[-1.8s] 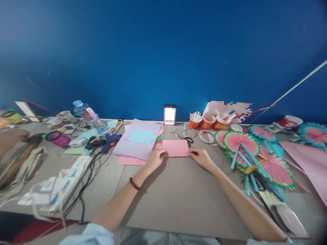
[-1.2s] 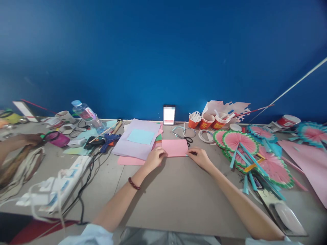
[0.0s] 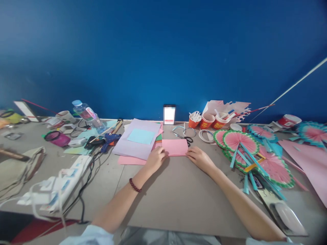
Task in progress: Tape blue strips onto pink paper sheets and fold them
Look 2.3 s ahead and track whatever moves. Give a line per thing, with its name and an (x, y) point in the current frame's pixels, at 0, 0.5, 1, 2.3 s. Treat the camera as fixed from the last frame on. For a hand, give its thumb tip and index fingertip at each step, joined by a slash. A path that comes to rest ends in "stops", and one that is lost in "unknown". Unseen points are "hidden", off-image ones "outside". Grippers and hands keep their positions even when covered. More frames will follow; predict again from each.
left hand: (168, 155)/(169, 155) (167, 156)/(169, 158) (165, 158)/(168, 161) (174, 169)/(176, 158)
right hand: (187, 155)/(185, 156) (189, 156)/(186, 158) (190, 158)/(187, 160) (183, 164)/(181, 155)

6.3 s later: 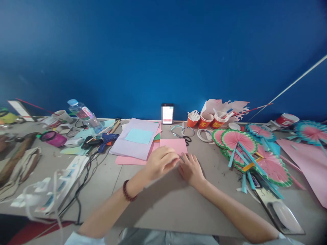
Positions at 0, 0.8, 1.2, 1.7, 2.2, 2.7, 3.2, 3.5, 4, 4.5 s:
pink paper sheet with blue edge strips: (174, 146) (172, 147) (172, 147) (173, 148) (179, 147) (176, 156) (173, 145) (172, 146) (174, 151) (175, 161)
left hand: (174, 161)/(176, 156) (167, 156)/(168, 157) (166, 154)/(167, 157) (169, 159)/(174, 155) (170, 159)/(173, 152) (167, 154)/(170, 152) (166, 155)/(170, 151) (167, 152)/(167, 153) (163, 149)/(165, 146) (164, 151)/(163, 149)
right hand: (180, 164)/(177, 156) (182, 159)/(178, 155) (180, 155)/(179, 157) (182, 156)/(179, 156) (178, 160)/(172, 156) (188, 151)/(183, 144) (189, 152)/(183, 149) (187, 153)/(182, 151) (186, 149)/(185, 148) (185, 150)/(185, 148)

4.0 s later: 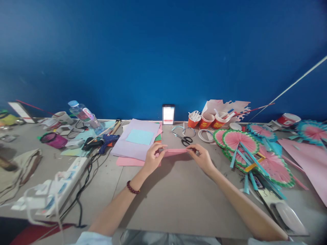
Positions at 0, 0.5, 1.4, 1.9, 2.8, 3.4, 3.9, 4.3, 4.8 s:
pink paper sheet with blue edge strips: (176, 152) (177, 162) (178, 165) (177, 164) (175, 145) (175, 149) stops
left hand: (165, 150)/(167, 147) (166, 152)/(165, 150) (165, 152)/(166, 151) (165, 151)/(167, 151) (164, 153)/(169, 153) stops
right hand: (188, 150)/(187, 149) (187, 150)/(187, 148) (187, 152)/(186, 154) (188, 152)/(186, 153) (189, 155)/(185, 153) stops

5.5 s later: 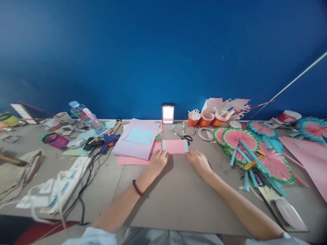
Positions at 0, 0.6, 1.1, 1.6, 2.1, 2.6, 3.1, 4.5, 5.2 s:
left hand: (165, 154)/(168, 157) (171, 165)/(173, 153) (171, 165)/(174, 161) (171, 164)/(175, 156) (170, 154)/(172, 154) (170, 155)/(171, 156) (171, 164)/(173, 162) (169, 153)/(171, 153) (169, 154)/(173, 148)
right hand: (190, 156)/(188, 158) (187, 161)/(182, 154) (186, 163)/(180, 156) (184, 163)/(179, 155) (184, 154)/(182, 153) (184, 154)/(183, 155) (184, 162)/(181, 157) (184, 154)/(182, 156) (184, 155)/(179, 151)

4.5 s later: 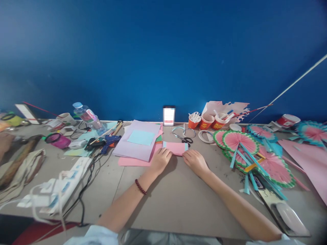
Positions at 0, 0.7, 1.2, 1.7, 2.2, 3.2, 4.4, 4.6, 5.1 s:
pink paper sheet with blue edge strips: (176, 148) (178, 153) (178, 161) (179, 161) (179, 161) (176, 150) stops
right hand: (185, 156)/(183, 157) (185, 156)/(180, 152) (188, 150)/(187, 148) (189, 150)/(188, 150) (189, 150)/(188, 150) (188, 155)/(186, 157) (186, 154)/(185, 154) (186, 154)/(184, 156) (187, 155)/(185, 157)

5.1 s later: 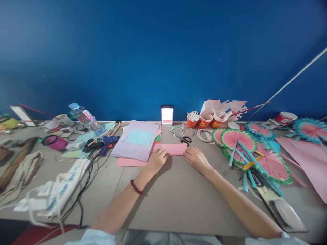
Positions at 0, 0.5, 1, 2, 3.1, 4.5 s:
pink paper sheet with blue edge strips: (174, 149) (174, 149) (174, 149) (173, 149) (173, 149) (174, 156)
left hand: (167, 155)/(168, 156) (167, 155)/(167, 156) (165, 161)/(167, 161) (170, 166)/(171, 162) (169, 156)/(171, 155) (164, 149)/(163, 155)
right hand: (185, 154)/(184, 157) (186, 155)/(187, 159) (188, 159)/(185, 160) (181, 164)/(179, 155) (182, 155)/(182, 155) (184, 149)/(183, 145)

